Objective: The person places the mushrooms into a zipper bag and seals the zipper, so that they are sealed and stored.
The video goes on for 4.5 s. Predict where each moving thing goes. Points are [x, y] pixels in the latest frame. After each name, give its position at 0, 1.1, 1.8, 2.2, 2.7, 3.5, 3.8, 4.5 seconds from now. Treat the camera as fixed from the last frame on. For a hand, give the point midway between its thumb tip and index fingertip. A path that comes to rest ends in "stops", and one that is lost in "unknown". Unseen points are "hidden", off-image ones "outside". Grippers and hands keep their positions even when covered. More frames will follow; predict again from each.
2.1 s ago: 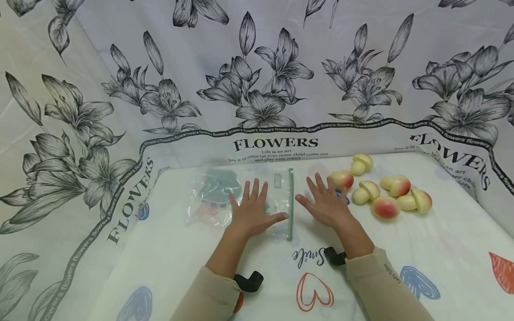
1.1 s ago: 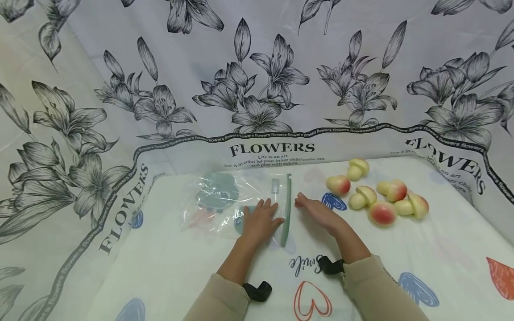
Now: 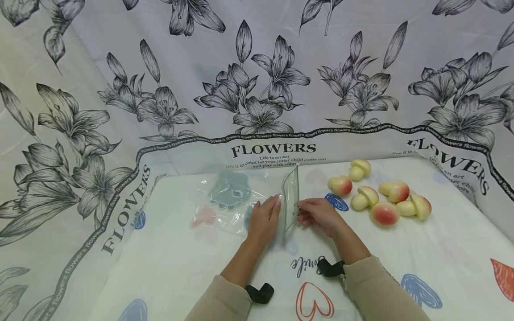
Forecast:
red-capped yellow toy mushroom: [340, 185] [340, 185] [340, 185] [340, 185] [338, 185] [328, 174] [320, 169] [295, 179]
left hand: [274, 199] [251, 192] [256, 193] [259, 195] [260, 195] [258, 195] stops
right hand: [292, 207] [299, 212] [307, 198] [336, 181] [335, 183] [326, 173] [318, 169] [292, 181]

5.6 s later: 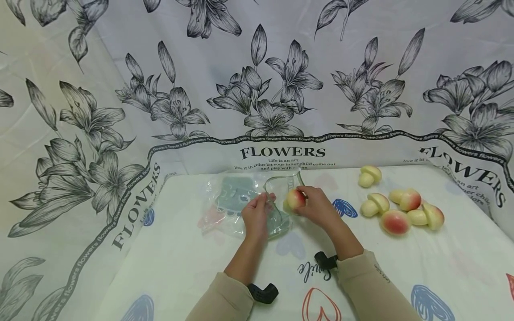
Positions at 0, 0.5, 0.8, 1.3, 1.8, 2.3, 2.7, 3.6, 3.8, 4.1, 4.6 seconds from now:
red-capped yellow toy mushroom: [374, 204] [374, 204] [374, 204] [374, 204] [374, 205] [350, 204] [348, 201] [339, 189] [327, 193] [308, 200] [304, 198]
left hand: [262, 193] [263, 194] [263, 194] [263, 194] [266, 194] [266, 194] [266, 194] [267, 194] [268, 194] [270, 194] [273, 195]
right hand: [291, 200] [288, 203] [285, 206] [323, 186] [371, 193] [351, 200] [345, 200] [335, 190] [323, 194] [305, 201] [300, 199]

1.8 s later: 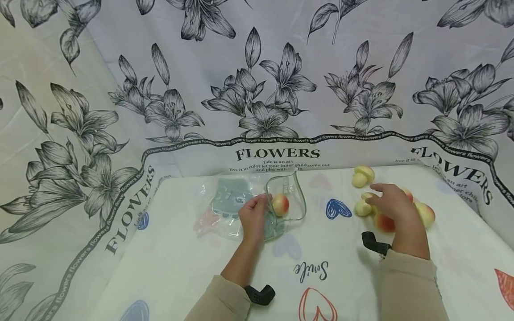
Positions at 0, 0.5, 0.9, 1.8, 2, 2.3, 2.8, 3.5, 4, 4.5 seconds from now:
red-capped yellow toy mushroom: [367, 204] [344, 204] [342, 201] [334, 189] [321, 193] [302, 200] [299, 199] [294, 201] [288, 207] [288, 209]
right hand: [364, 192] [345, 199] [340, 200] [330, 190] [317, 194] [300, 201] [295, 200] [290, 204] [287, 207] [312, 192]

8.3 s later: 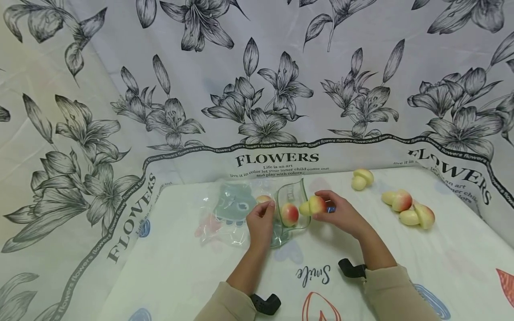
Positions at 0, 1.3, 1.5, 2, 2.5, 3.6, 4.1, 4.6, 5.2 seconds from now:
red-capped yellow toy mushroom: [313, 206] [300, 214] [301, 211] [297, 213] [294, 216] stops
red-capped yellow toy mushroom: [418, 216] [418, 216] [418, 216] [418, 216] [418, 216] [418, 216] [413, 216] [403, 215] [362, 208]
right hand: [310, 206] [292, 214] [294, 213] [297, 214] [294, 217] [426, 194] [418, 208] [398, 207] [356, 206]

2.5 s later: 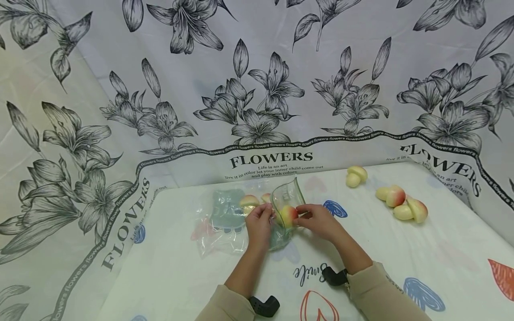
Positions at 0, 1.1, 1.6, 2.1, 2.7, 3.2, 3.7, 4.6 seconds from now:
red-capped yellow toy mushroom: [411, 210] [411, 210] [405, 212] [394, 211] [354, 205] [317, 210] [307, 210] [301, 211]
right hand: [289, 217] [418, 189] [410, 203] [391, 203] [350, 203] [313, 212] [303, 212] [295, 211]

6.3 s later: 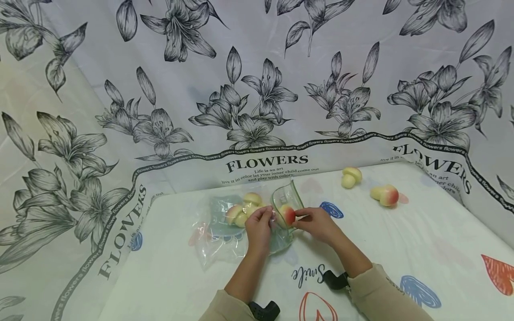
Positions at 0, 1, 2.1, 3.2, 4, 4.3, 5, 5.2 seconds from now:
red-capped yellow toy mushroom: [385, 195] [383, 192] [375, 192] [310, 207] [303, 209] [302, 210] [299, 211] [298, 213]
right hand: [289, 220] [375, 183] [376, 188] [310, 204] [301, 207] [299, 210] [296, 211] [295, 213]

